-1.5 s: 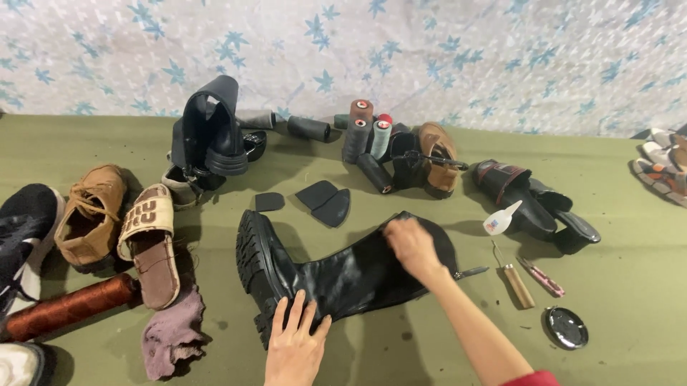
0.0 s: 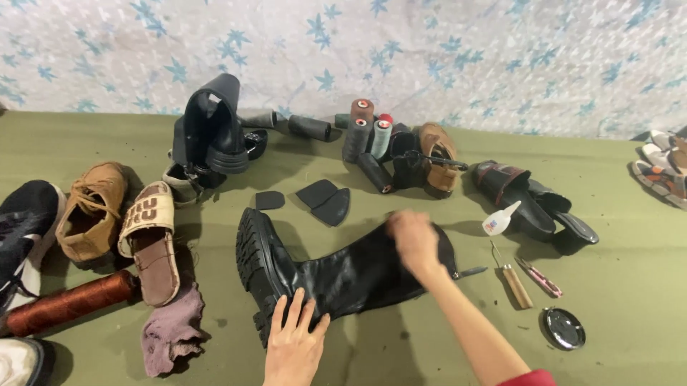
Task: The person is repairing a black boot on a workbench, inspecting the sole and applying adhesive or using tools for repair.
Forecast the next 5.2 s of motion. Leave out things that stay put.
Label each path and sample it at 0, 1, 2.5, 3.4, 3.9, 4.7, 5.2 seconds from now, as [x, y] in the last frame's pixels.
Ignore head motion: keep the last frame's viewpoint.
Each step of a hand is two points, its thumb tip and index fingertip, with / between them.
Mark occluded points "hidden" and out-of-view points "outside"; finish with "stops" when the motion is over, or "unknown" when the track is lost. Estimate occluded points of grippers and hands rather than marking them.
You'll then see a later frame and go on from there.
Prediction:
small brown polishing sponge: [391, 226] [373, 259] hidden [404, 282] [409, 272] [364, 282] [337, 283]
right hand: [403, 228]/[395, 226] [382, 263]/[373, 266] [449, 253]/[440, 249] [419, 290]/[401, 282] [419, 270]/[404, 274] [376, 283]/[360, 284] [346, 287]/[337, 284]

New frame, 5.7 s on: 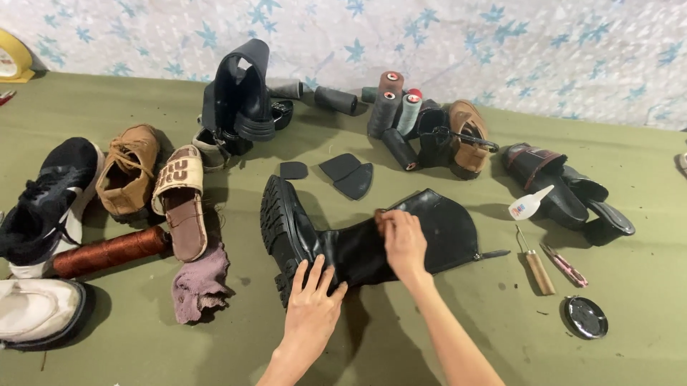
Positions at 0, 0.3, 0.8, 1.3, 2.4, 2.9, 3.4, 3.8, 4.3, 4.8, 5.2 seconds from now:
small brown polishing sponge: [381, 220] [381, 215] [364, 233] [331, 242] [340, 244] [364, 239] [370, 260] [346, 263] [338, 249] [306, 238] [324, 218]
left hand: [337, 298]/[343, 286] [337, 298]/[343, 286] [339, 296]/[343, 287] [338, 293]/[336, 296] [331, 300]/[342, 287] [337, 293]/[343, 287] [334, 294]/[332, 298] [301, 307]/[328, 256] [296, 304]/[321, 254] [325, 297]/[322, 260] [311, 298]/[331, 257]
right hand: [391, 220]/[384, 220] [391, 215]/[388, 219] [376, 237]/[372, 234] [332, 248]/[337, 254] [343, 249]/[342, 249] [368, 244]/[371, 245] [377, 263]/[380, 260] [350, 266]/[348, 259] [340, 254]/[347, 256] [314, 238]/[317, 246] [329, 223]/[333, 224]

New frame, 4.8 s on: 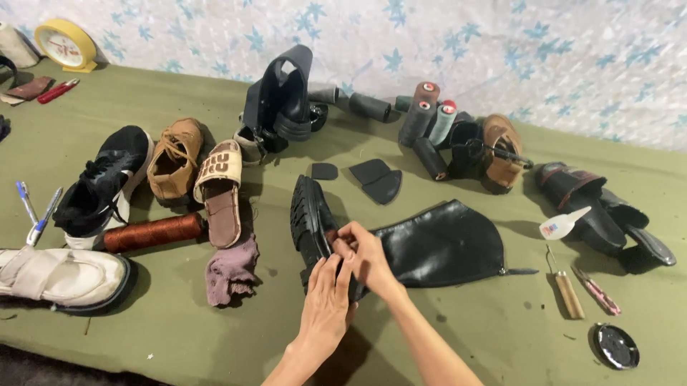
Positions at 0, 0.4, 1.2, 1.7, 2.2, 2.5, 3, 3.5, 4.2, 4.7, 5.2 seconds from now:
small brown polishing sponge: [335, 236] [353, 219] [331, 201] [328, 185] [339, 204] [338, 226] [345, 239] [354, 242] [368, 287] [364, 248] [379, 255]
left hand: [349, 295]/[350, 258] [336, 294]/[359, 256] [344, 300]/[354, 272] [350, 296]/[356, 279] [350, 302]/[356, 275] [353, 302]/[357, 274] [355, 302]/[357, 276] [352, 302]/[354, 276] [326, 302]/[351, 259] [354, 299]/[353, 281] [353, 301]/[354, 281]
right hand: [343, 237]/[345, 245] [358, 224]/[361, 226] [335, 202]/[337, 201] [331, 181]/[334, 186] [340, 203]/[341, 207] [342, 228]/[342, 229] [353, 239]/[351, 240] [361, 244]/[358, 242] [376, 296]/[367, 292] [370, 264]/[368, 264] [384, 258]/[377, 257]

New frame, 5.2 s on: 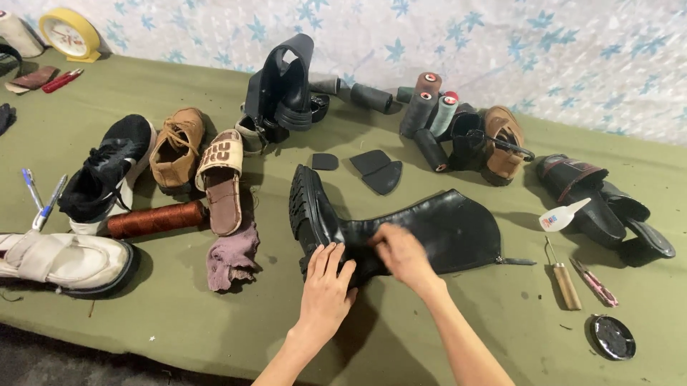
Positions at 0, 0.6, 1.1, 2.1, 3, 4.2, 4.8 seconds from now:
small brown polishing sponge: [376, 242] [366, 273] [390, 253] [357, 234] [387, 220] [395, 239] [429, 252]
right hand: [381, 246]/[374, 245] [368, 277]/[366, 277] [398, 257]/[392, 252] [361, 233]/[360, 232] [395, 225]/[390, 220] [405, 244]/[396, 239] [436, 256]/[431, 254]

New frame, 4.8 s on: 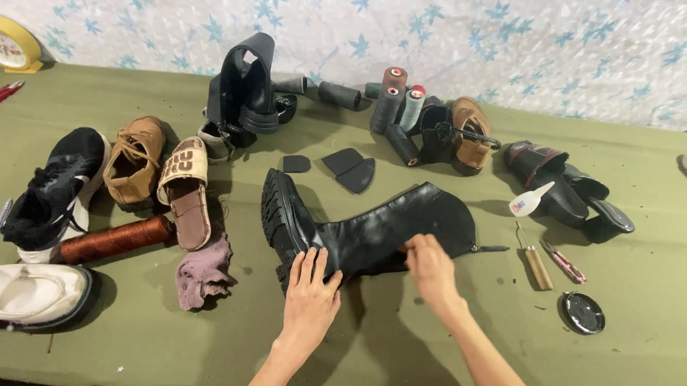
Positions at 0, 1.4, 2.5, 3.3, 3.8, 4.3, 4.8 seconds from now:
small brown polishing sponge: [407, 248] [398, 250] [411, 211] [391, 198] [447, 194] [414, 215] [458, 208]
right hand: [414, 251]/[409, 249] [407, 255]/[400, 250] [416, 216]/[410, 207] [402, 217]/[389, 200] [455, 207]/[448, 196] [431, 234]/[411, 219] [465, 224]/[457, 210]

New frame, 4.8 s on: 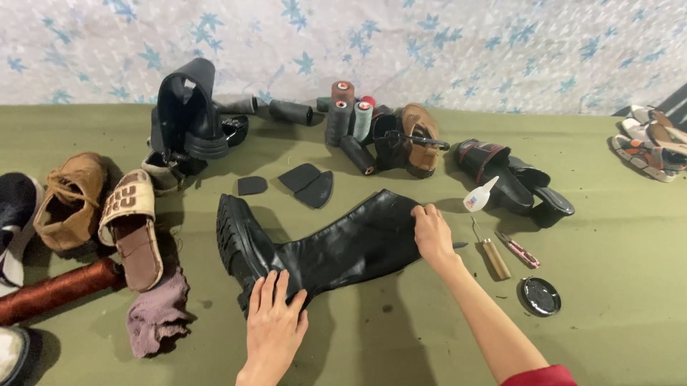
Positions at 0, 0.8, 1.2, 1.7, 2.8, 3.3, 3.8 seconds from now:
tall black leather boot: [322, 259] [324, 262] [324, 260] [325, 261] [330, 265] [341, 268] [341, 268]
small brown polishing sponge: [416, 211] [392, 231] [427, 228] hidden hidden hidden hidden
left hand: [304, 310]/[302, 295] [288, 265]/[280, 250] [287, 266]/[280, 251] [285, 266]/[279, 252] [288, 257]/[282, 241] unknown
right hand: [424, 226]/[415, 214] [399, 234]/[392, 234] [433, 241]/[427, 229] [429, 229]/[419, 228] [393, 248]/[390, 244] [417, 184]/[413, 182] [399, 161]/[397, 159]

